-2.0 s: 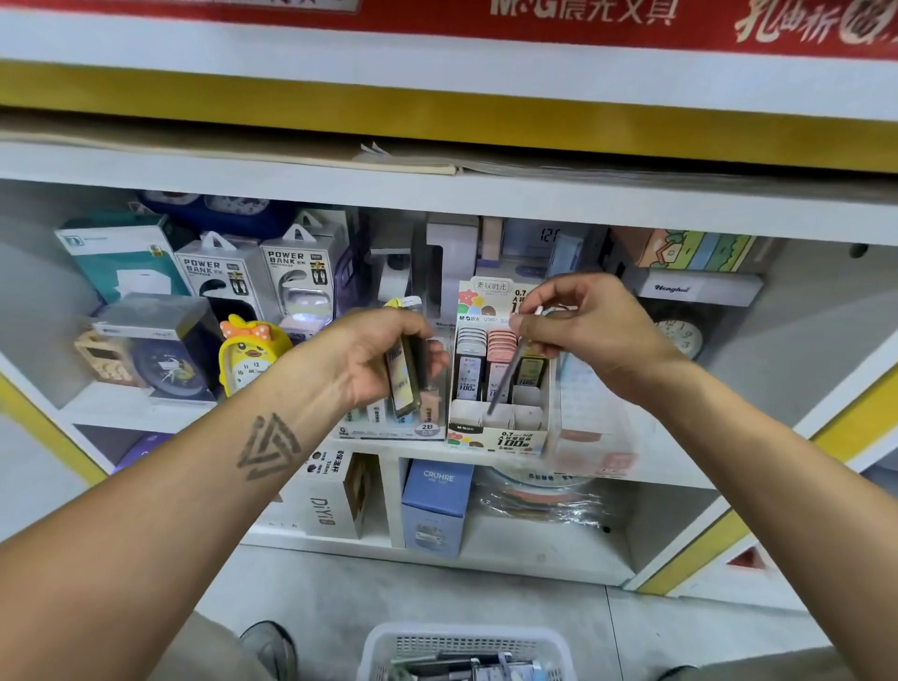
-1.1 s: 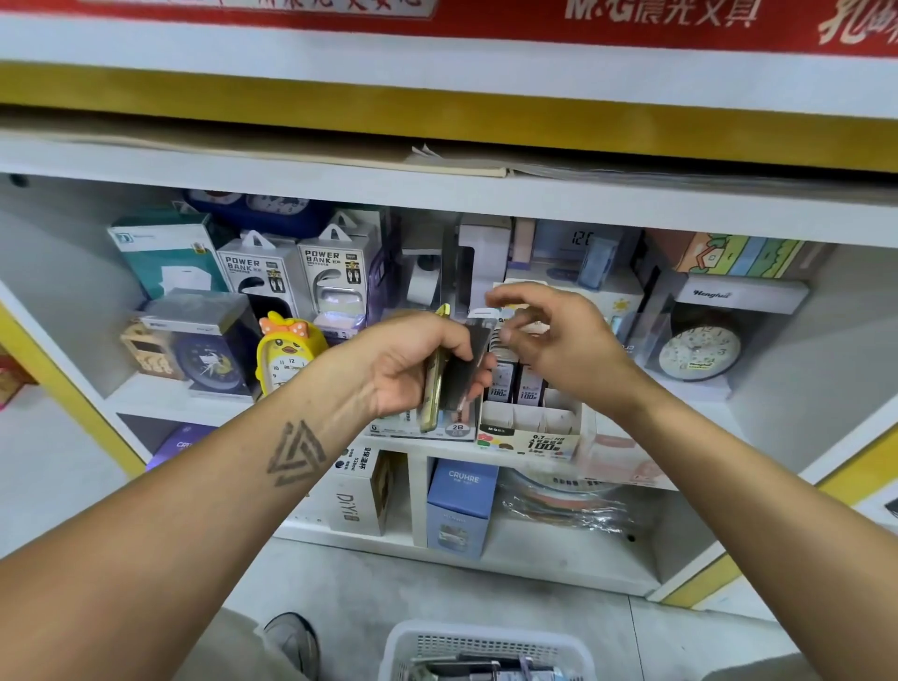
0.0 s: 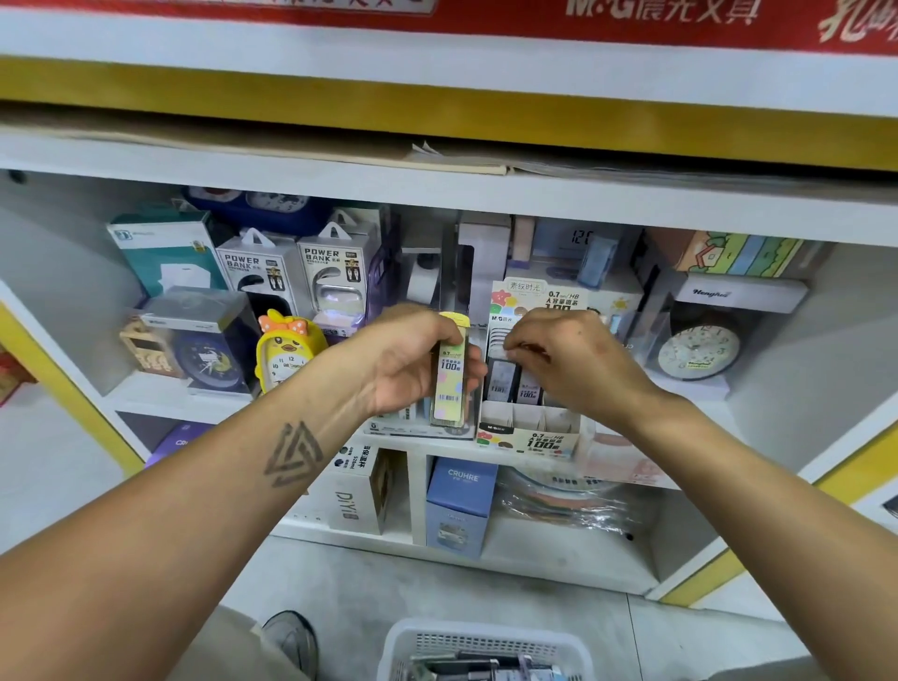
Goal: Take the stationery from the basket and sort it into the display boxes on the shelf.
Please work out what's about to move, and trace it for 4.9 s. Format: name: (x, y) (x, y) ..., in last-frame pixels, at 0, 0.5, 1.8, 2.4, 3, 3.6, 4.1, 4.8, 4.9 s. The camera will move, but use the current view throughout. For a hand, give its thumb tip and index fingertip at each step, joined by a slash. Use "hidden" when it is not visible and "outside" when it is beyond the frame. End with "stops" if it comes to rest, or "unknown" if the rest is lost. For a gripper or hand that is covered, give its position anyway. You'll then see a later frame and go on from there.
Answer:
yellow-capped pencil lead case: (449, 371) (507, 357) (564, 378) stops
left hand: (456, 347)/(466, 338) (509, 350)/(511, 333) (510, 395)/(544, 335) (456, 551)/(455, 552) outside outside outside outside outside
right hand: (513, 347)/(508, 348) (540, 317)/(539, 310) (584, 335)/(582, 348) (538, 598)/(539, 613) outside outside outside outside outside

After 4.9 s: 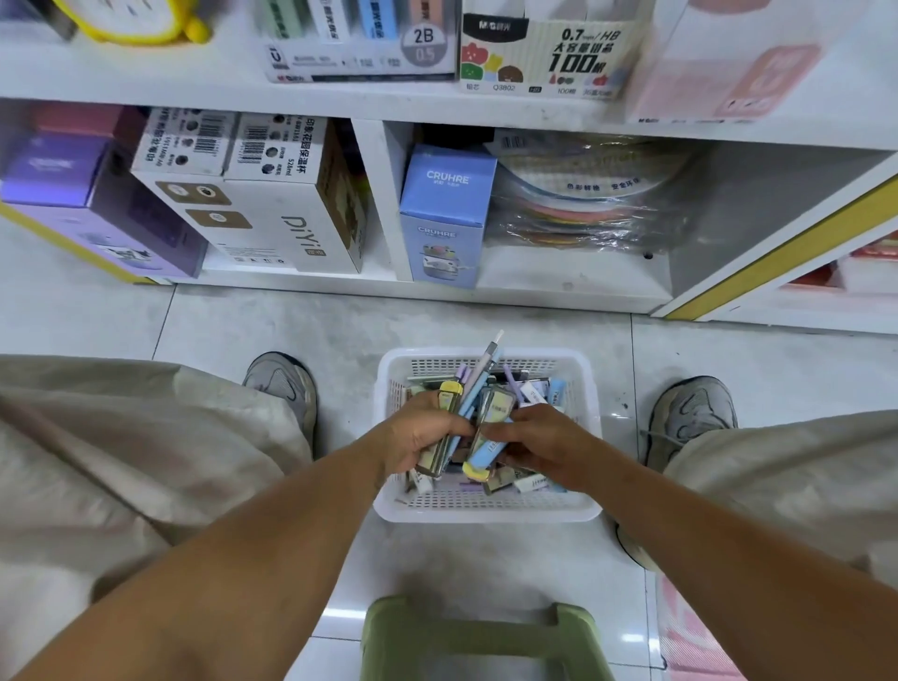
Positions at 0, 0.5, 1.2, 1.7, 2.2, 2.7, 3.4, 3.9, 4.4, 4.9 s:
small blue eraser: (487, 452) (487, 458) (668, 229) outside outside outside outside hidden hidden hidden
yellow-capped pencil lead case: (491, 423) (485, 426) (534, 260) outside outside outside outside outside outside outside
light blue pen: (464, 409) (473, 413) (504, 224) outside outside outside outside outside outside outside
light blue pen: hidden hidden (580, 113) outside outside outside outside outside outside outside
pale pink pen: (480, 365) (489, 361) (589, 72) outside outside outside outside outside outside outside
yellow-capped pencil lead case: (439, 425) (443, 429) (446, 191) outside outside outside outside outside outside outside
left hand: (474, 439)/(474, 421) (485, 439)/(488, 419) (515, 253)/(539, 224) outside outside outside outside outside outside outside
right hand: (480, 432)/(484, 437) (490, 446)/(492, 443) (678, 243)/(651, 235) outside outside outside outside outside outside outside

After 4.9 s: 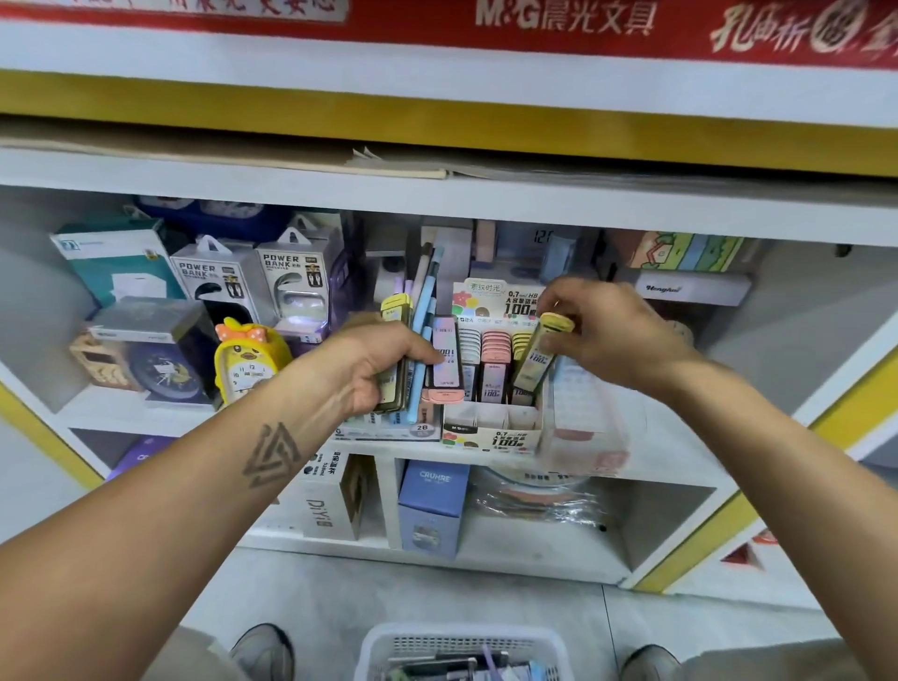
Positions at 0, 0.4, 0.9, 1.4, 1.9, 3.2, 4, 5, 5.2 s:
yellow-capped pencil lead case: (540, 354) (526, 377) stops
pink-capped pencil lead case: (445, 359) (461, 367) (462, 344) (511, 360) (491, 379) hidden hidden hidden hidden
pink-capped pencil lead case: hidden hidden (443, 368) (415, 357) (429, 362) (492, 398) (493, 391) hidden hidden
light blue pen: (420, 368) (434, 380) (423, 369) (395, 363) (409, 372) (423, 384) (511, 330) (569, 355) (568, 354)
light blue pen: (424, 300) (443, 309) (423, 309) (394, 295) (412, 302) (426, 310) (451, 416) (507, 384) (505, 386)
pale pink pen: (420, 284) (442, 284) (421, 274) (390, 266) (409, 275) (425, 284) (481, 316) (511, 313) (511, 315)
yellow-capped pencil lead case: (391, 357) (408, 365) (395, 355) (366, 355) (381, 361) (392, 364) (427, 384) (471, 374) (470, 377)
left hand: (440, 367)/(436, 344) (453, 377)/(457, 355) (442, 363)/(441, 340) (416, 362)/(410, 338) (430, 368)/(424, 344) (441, 374)/(448, 374) (473, 407)/(481, 405) (520, 394)/(527, 386) (519, 397)/(526, 391)
right hand: (538, 342)/(537, 318) (530, 344)/(527, 336) (470, 370)/(478, 348) (519, 337)/(501, 326) (489, 352)/(481, 351) (491, 372)/(483, 369) (559, 277)/(553, 279) (586, 330)/(581, 330) (572, 319)/(567, 309)

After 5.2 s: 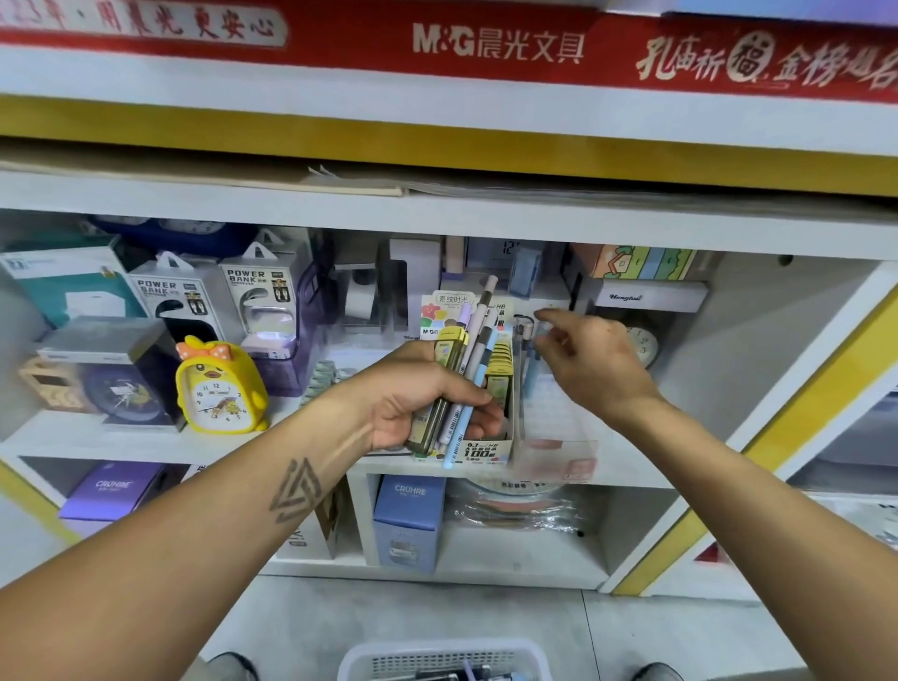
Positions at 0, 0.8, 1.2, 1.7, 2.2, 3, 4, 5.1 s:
light blue pen: (470, 399) (564, 353) (545, 365) stops
pale grey pen: hidden hidden (491, 371) (486, 378) (503, 375) (558, 354) (557, 348) hidden
pale pink pen: (476, 327) (483, 340) (484, 337) (485, 339) (483, 344) (463, 339) (492, 352) (535, 358)
left hand: (485, 409)/(493, 402) (491, 405)/(494, 400) (495, 402)/(500, 402) (496, 402)/(499, 402) (497, 400)/(506, 396) (478, 390)/(482, 382) (500, 411)/(507, 398) (466, 405)/(480, 383)
right hand: (537, 330)/(533, 320) (585, 308)/(586, 295) (555, 340)/(556, 331) (556, 343)/(546, 347) (545, 326)/(540, 321) (577, 308)/(581, 308) (569, 315)/(560, 302) (543, 337)/(552, 337)

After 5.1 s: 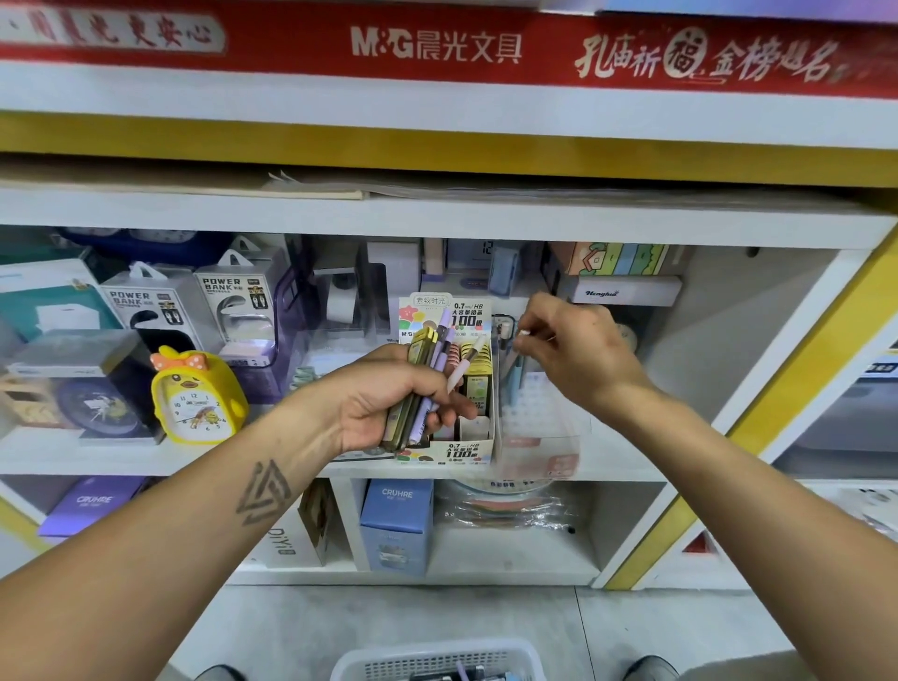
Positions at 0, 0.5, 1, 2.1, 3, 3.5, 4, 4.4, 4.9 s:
pale pink pen: (457, 375) (452, 380) (454, 377) (511, 361) (508, 369) stops
purple pen: (429, 382) (426, 390) (426, 384) (435, 390) (477, 361) (549, 351) (535, 360) stops
purple pen: hidden hidden hidden (442, 348) (461, 357) (474, 372) (481, 374) (535, 356) (544, 364)
yellow-capped pencil lead case: (407, 389) (404, 390) (403, 391) (409, 386) (416, 385) (435, 384) (434, 390) (448, 392) (445, 399)
left hand: (443, 406)/(457, 383) (438, 407)/(458, 388) (438, 406)/(459, 388) (454, 393)/(463, 383) (455, 387)/(478, 376) (470, 390)/(484, 382) (476, 392)/(492, 381) (502, 389)/(505, 379) (482, 372)/(487, 375)
right hand: (519, 335)/(527, 334) (515, 338)/(524, 343) (499, 339)/(507, 344) (518, 332)/(524, 327) (510, 322)/(505, 319) (561, 318)/(559, 315) (549, 328)/(541, 331) (569, 298)/(568, 291) (555, 331)/(559, 336)

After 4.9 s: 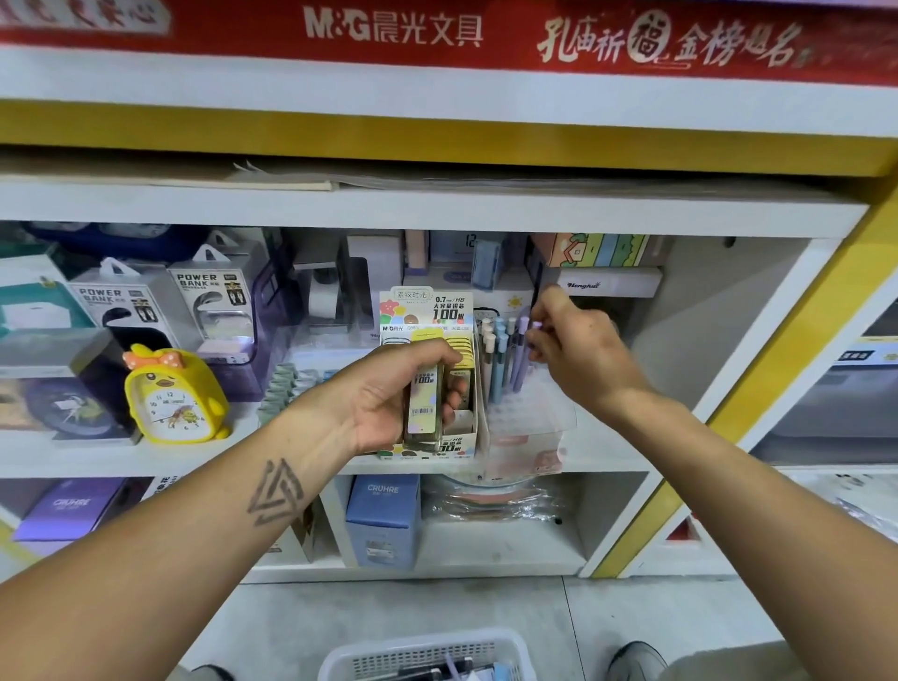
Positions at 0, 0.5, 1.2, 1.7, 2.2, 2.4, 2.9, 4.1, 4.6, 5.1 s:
yellow-capped pencil lead case: (424, 393) (451, 386) (458, 371) (454, 385) hidden hidden hidden hidden hidden hidden
yellow-capped pencil lead case: (433, 387) (425, 386) (365, 361) (406, 380) (460, 385) (457, 402) (453, 403) hidden hidden hidden
white plastic basket: (427, 664) (427, 664) (427, 664) (427, 664) (427, 664) (427, 664) (427, 664) outside outside outside
left hand: (462, 365)/(467, 369) (456, 369)/(473, 358) (369, 349)/(390, 333) (413, 372)/(414, 351) (404, 384)/(432, 344) (401, 402)/(440, 354) (386, 494)/(399, 495) outside outside outside
right hand: (536, 324)/(540, 328) (453, 340)/(459, 329) (465, 336)/(460, 332) (451, 333)/(448, 329) (468, 355)/(457, 345) (465, 368)/(457, 369) (441, 479)/(418, 484) outside/(525, 635) outside/(519, 633) (510, 674)/(522, 636)

